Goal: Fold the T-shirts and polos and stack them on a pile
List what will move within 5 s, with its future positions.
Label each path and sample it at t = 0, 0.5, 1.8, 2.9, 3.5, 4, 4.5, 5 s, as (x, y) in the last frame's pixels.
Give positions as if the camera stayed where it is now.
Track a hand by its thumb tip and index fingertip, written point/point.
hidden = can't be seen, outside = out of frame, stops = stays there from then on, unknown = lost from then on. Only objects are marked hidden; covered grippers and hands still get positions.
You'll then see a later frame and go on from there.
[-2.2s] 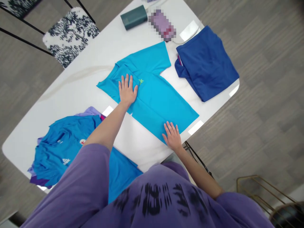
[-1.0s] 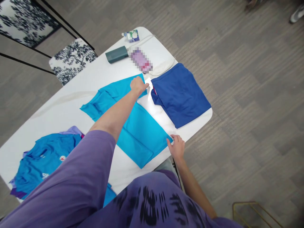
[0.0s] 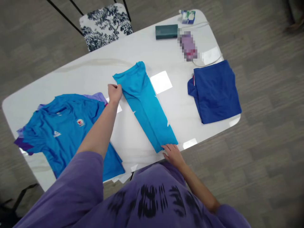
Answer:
turquoise T-shirt with white print: (148, 109) (146, 109) (145, 107) (147, 108) (147, 108) (149, 110) (153, 123) (149, 119)
right hand: (165, 153)/(159, 148) (155, 129)/(156, 119) (157, 130)/(155, 118) (157, 129)/(155, 118) (156, 131)/(159, 119) (184, 152)/(175, 149) (183, 171)/(179, 171) (163, 125)/(161, 120)

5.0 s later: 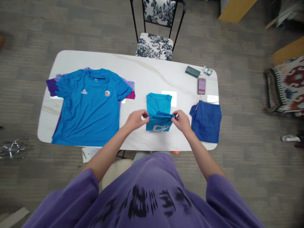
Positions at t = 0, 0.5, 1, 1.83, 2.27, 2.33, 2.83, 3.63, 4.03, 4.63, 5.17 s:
turquoise T-shirt with white print: (159, 114) (158, 112) (158, 110) (205, 153) (211, 118) (208, 115) stops
blue T-shirt with chest logos: (90, 108) (90, 108) (90, 108) (90, 108) (90, 108) (90, 108) (90, 108) (94, 110) (93, 108) (90, 110) (122, 112)
left hand: (147, 117)/(147, 116) (159, 105)/(158, 97) (153, 97)/(150, 96) (203, 144)/(197, 140) (202, 117)/(198, 112) (197, 123)/(194, 117) (159, 160)/(154, 154) (110, 146)/(110, 143) (107, 146)/(110, 146) (109, 149)/(111, 151) (147, 148)/(148, 148)
right hand: (173, 117)/(172, 114) (161, 104)/(162, 98) (167, 97)/(169, 98) (231, 151)/(234, 146) (222, 115)/(227, 111) (216, 117)/(219, 112) (213, 119)/(211, 118) (123, 97)/(125, 97) (120, 87)/(121, 87) (129, 87)/(126, 87) (158, 86)/(155, 86)

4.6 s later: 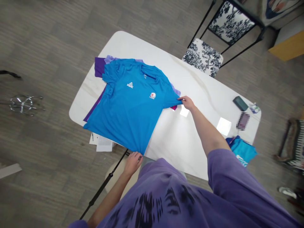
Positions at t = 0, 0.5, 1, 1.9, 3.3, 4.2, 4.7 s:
blue T-shirt with chest logos: (131, 106) (163, 122) (198, 131) (199, 122) hidden (196, 126) (196, 126)
left hand: (141, 157)/(142, 160) (178, 170)/(180, 171) (217, 177)/(218, 177) (205, 99)/(202, 89) unknown
right hand: (182, 100)/(178, 99) (210, 111)/(205, 108) (242, 122)/(238, 119) (209, 107)/(218, 101) (193, 158)/(193, 155) (160, 151)/(160, 152) (163, 152)/(164, 148)

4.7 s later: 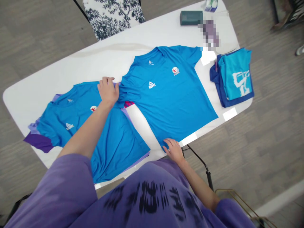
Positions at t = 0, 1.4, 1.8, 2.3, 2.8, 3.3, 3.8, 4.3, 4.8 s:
blue T-shirt with chest logos: (170, 95) (187, 97) (187, 92) (177, 99) (176, 93) (173, 94) (173, 94) (170, 96) (168, 99)
left hand: (122, 86)/(120, 82) (206, 52)/(204, 48) (211, 33)/(205, 31) (198, 52)/(194, 49) (172, 100)/(163, 95) (171, 102)/(162, 94) stops
right hand: (166, 146)/(164, 141) (221, 113)/(219, 114) (223, 118)/(221, 121) (226, 101)/(220, 103) (200, 53)/(200, 52) (209, 48)/(208, 46) (193, 59)/(196, 47) (199, 59)/(199, 50) (196, 57)/(191, 51)

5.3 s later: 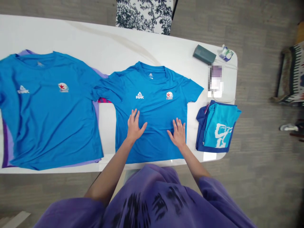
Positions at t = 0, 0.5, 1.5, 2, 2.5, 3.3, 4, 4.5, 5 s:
blue T-shirt with chest logos: (152, 114) (152, 114) (156, 118) (154, 119) (162, 124) (163, 122) (168, 130) (170, 131) (152, 126)
left hand: (145, 125)/(139, 111) (132, 163)/(126, 149) (97, 89)/(93, 88) (98, 92)/(94, 89) (139, 75)/(136, 74) (158, 109)/(159, 97) unknown
right hand: (167, 131)/(166, 121) (168, 158)/(171, 149) (114, 168)/(116, 165) (116, 174)/(114, 172) (144, 181)/(142, 174) (143, 159)/(151, 153) (189, 164)/(189, 162) (185, 170)/(184, 169) (150, 172)/(149, 170)

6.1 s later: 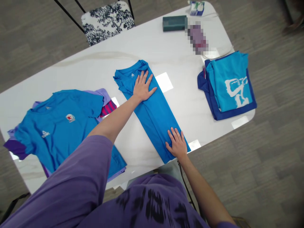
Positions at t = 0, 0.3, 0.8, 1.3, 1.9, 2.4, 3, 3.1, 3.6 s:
blue T-shirt with chest logos: (153, 114) (153, 114) (153, 114) (155, 116) (158, 132) (152, 108) (151, 110) (151, 109) (153, 112)
left hand: (157, 88)/(152, 75) (160, 91)/(154, 78) (175, 192)/(177, 180) (175, 188)/(179, 180) (168, 218)/(173, 211) (128, 92)/(124, 84) (132, 94)/(120, 95) (132, 94)/(123, 96) (137, 114)/(132, 116)
right hand: (166, 143)/(166, 130) (167, 145)/(163, 132) (193, 163)/(187, 153) (198, 164)/(192, 164) (210, 191)/(204, 192) (147, 83)/(144, 74) (149, 84)/(158, 76) (149, 84)/(156, 79) (171, 103)/(174, 94)

